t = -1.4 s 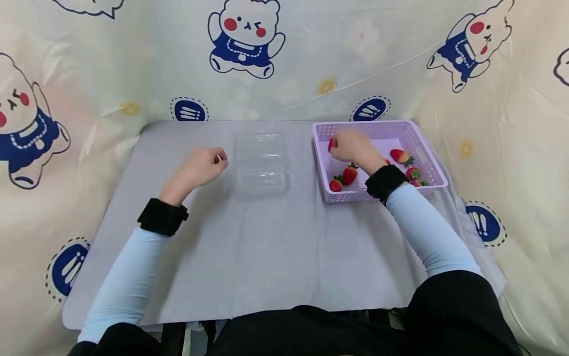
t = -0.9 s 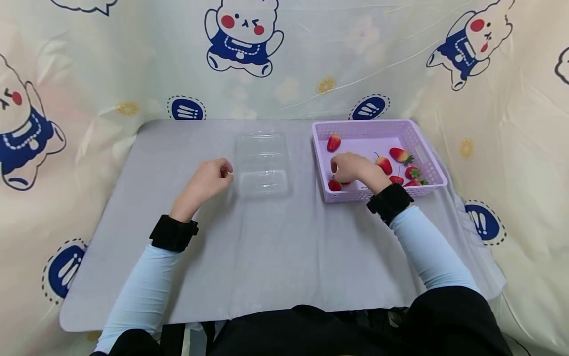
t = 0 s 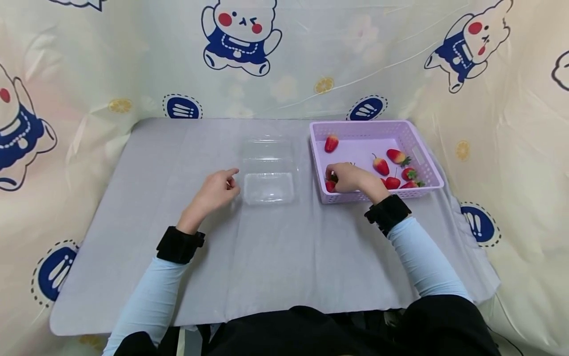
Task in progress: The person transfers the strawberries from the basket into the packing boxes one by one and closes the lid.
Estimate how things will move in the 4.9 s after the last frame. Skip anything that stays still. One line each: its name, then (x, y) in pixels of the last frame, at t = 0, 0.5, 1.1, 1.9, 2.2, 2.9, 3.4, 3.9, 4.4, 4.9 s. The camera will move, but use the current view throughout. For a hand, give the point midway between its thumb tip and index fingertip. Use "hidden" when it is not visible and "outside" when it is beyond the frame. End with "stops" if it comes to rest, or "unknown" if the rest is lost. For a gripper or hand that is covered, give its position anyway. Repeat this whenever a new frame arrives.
red strawberry with green leaves: (331, 185) (330, 184) (330, 180) (325, 153) (309, 151) (273, 172) (267, 183) (268, 180) (265, 178) (256, 176)
right hand: (322, 184) (319, 185) (319, 180) (316, 151) (299, 150) (265, 171) (258, 180) (264, 181) (262, 186) (254, 185)

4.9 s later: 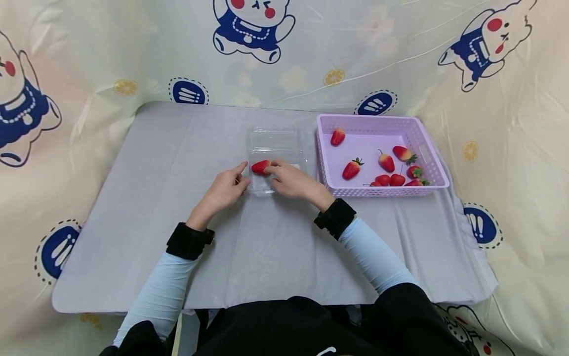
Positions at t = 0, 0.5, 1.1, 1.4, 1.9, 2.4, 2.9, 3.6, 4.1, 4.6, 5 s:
red strawberry with green leaves: (352, 169) (352, 169) (352, 169) (351, 170) (349, 170) (348, 171) (346, 169) (344, 169) (343, 163) (343, 156) (340, 151)
right hand: (259, 176) (260, 169) (294, 155) (319, 152) (341, 167) (340, 169) (339, 171) (338, 171) (335, 165) (337, 156) (332, 151)

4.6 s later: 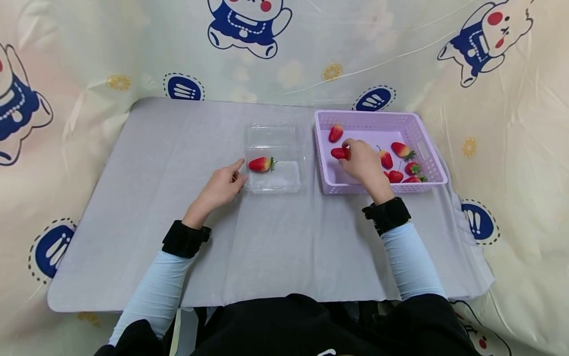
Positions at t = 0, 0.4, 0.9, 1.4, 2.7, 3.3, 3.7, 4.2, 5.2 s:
red strawberry with green leaves: (340, 153) (337, 149) (331, 145) (319, 145) (284, 159) (281, 164) stops
right hand: (334, 153) (330, 149) (323, 146) (310, 145) (277, 160) (274, 164) (276, 163) (274, 162) (268, 162)

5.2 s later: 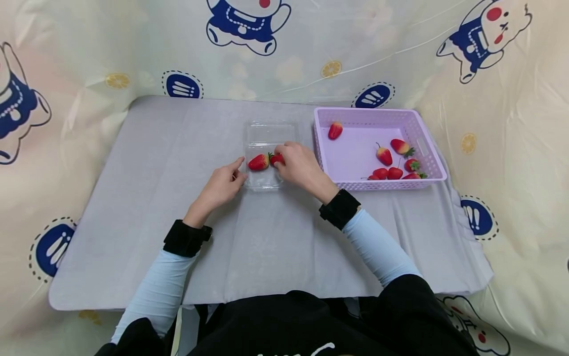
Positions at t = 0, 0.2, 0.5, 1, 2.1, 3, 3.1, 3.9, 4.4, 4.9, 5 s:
small red fruit with thin stem: (373, 178) (373, 178) (373, 178) (373, 178) (373, 178) (364, 177) (364, 177) (360, 177) (357, 173) (355, 164) (354, 162)
right hand: (267, 160) (269, 158) (277, 155) (311, 148) (354, 172) (349, 174) (349, 173) (346, 176) (346, 173) (344, 165) (343, 164)

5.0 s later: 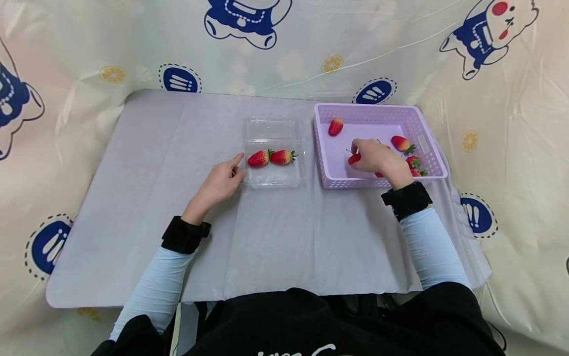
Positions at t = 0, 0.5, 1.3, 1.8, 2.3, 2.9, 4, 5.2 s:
small red fruit with thin stem: (355, 159) (347, 149) (321, 147) (300, 159) (294, 165) stops
right hand: (344, 161) (335, 151) (310, 146) (291, 162) (286, 167) (284, 169) (284, 168) (282, 160)

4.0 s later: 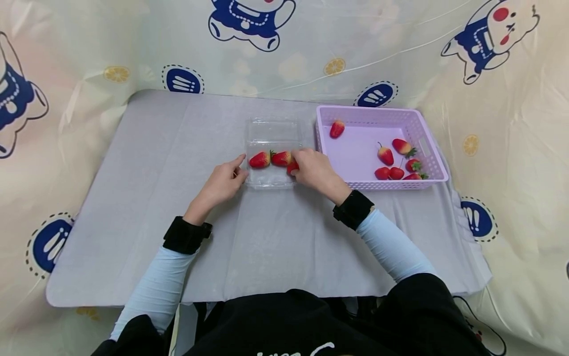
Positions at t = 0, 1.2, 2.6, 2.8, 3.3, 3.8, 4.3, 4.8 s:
right hand: (286, 170) (284, 162) (325, 128) (330, 128) (333, 131) (330, 134) (330, 136) (333, 139)

